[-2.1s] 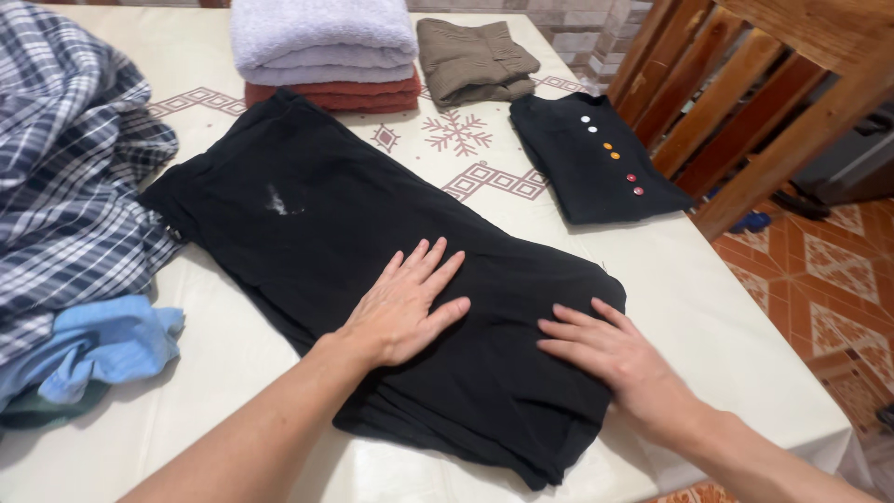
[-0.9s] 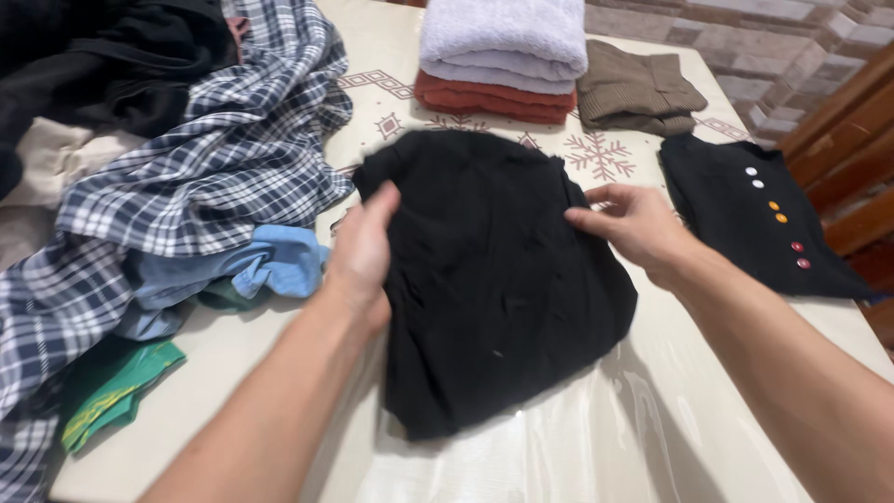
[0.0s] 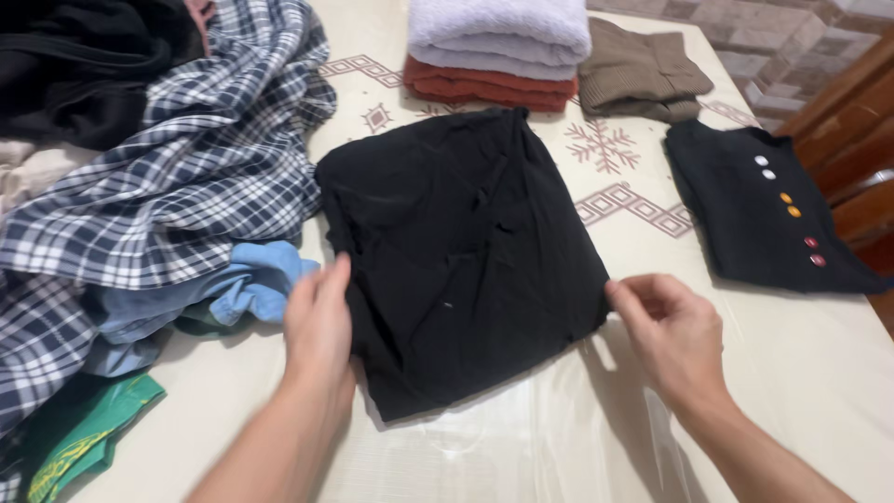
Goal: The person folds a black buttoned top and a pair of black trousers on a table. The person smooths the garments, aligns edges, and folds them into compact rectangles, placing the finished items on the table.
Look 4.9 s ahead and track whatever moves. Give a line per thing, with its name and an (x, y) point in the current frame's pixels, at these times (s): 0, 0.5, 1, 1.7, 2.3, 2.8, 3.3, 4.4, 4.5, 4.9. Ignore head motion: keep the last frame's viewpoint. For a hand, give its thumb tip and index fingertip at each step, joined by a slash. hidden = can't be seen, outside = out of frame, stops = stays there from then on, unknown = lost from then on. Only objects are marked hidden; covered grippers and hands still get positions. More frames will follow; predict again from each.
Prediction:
black trousers: (458, 260) (458, 256) (456, 251) (453, 254) (457, 258) (456, 254) (454, 250) (458, 244) stops
left hand: (340, 267)/(347, 270) (408, 341)/(405, 327) (413, 356)/(404, 335) (406, 337)/(402, 346) (339, 236)/(374, 258) (330, 180)/(355, 193) (318, 178)/(326, 184) (419, 358)/(418, 348) (420, 357)/(416, 351) (404, 358)/(404, 347)
right hand: (614, 288)/(618, 290) (583, 316)/(592, 315) (623, 284)/(617, 285) (581, 282)/(589, 274) (552, 204)/(560, 209) (542, 135)/(539, 149) (563, 130)/(561, 134) (599, 311)/(605, 310) (600, 314)/(601, 313) (646, 275)/(647, 270)

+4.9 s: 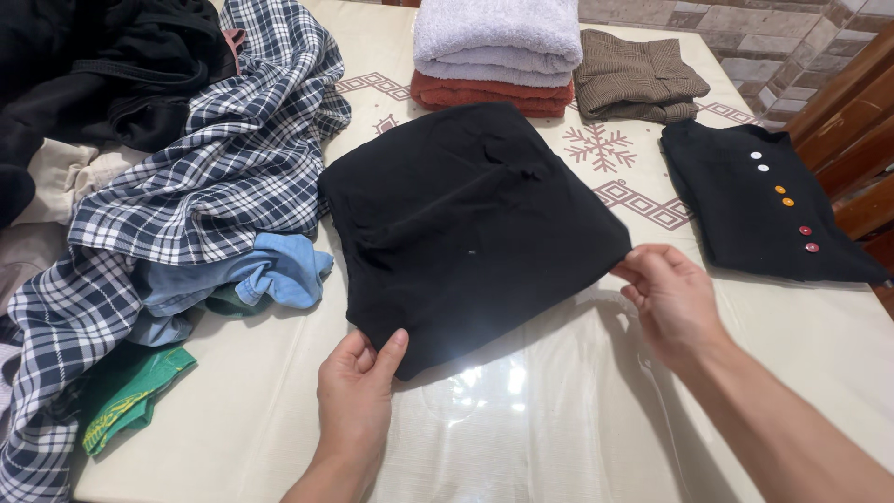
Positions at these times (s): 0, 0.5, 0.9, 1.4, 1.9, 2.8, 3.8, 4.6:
black trousers: (461, 235) (459, 237) (459, 243) (450, 247) (458, 253) (486, 166) (493, 285) (622, 343)
left hand: (399, 337)/(401, 329) (378, 327)/(385, 335) (376, 345)/(335, 283) (456, 267)/(429, 237) (469, 206)/(448, 163) (444, 147)/(496, 141) (384, 226)/(349, 203) (546, 261)/(536, 229)
right hand: (632, 259)/(633, 254) (626, 239)/(628, 237) (611, 240)/(611, 206) (517, 229)/(519, 210) (525, 242)/(545, 242) (526, 260)/(505, 233) (555, 465)/(506, 418) (748, 370)/(742, 346)

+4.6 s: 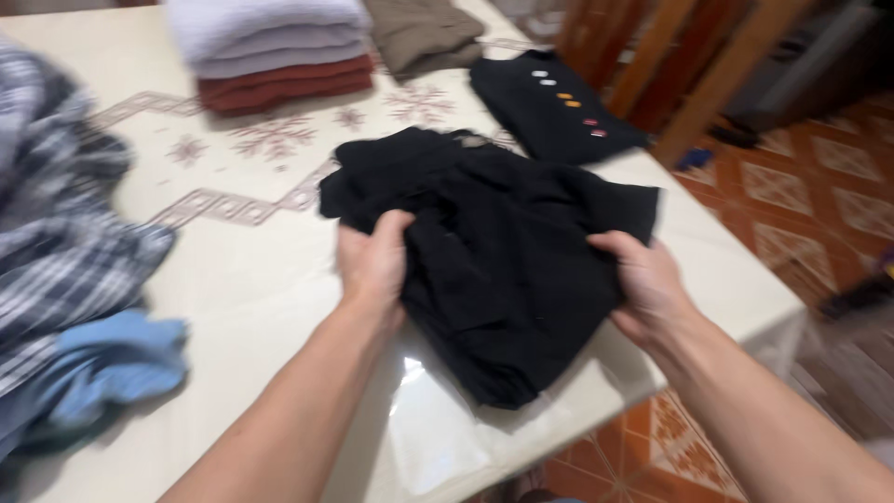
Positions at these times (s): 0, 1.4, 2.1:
black trousers: (496, 258) (716, 257) (701, 260)
left hand: (407, 215)/(387, 190) (604, 201)/(534, 197) (360, 240)/(348, 216)
right hand: (594, 238)/(585, 222) (730, 259)/(744, 223) (469, 275)/(460, 259)

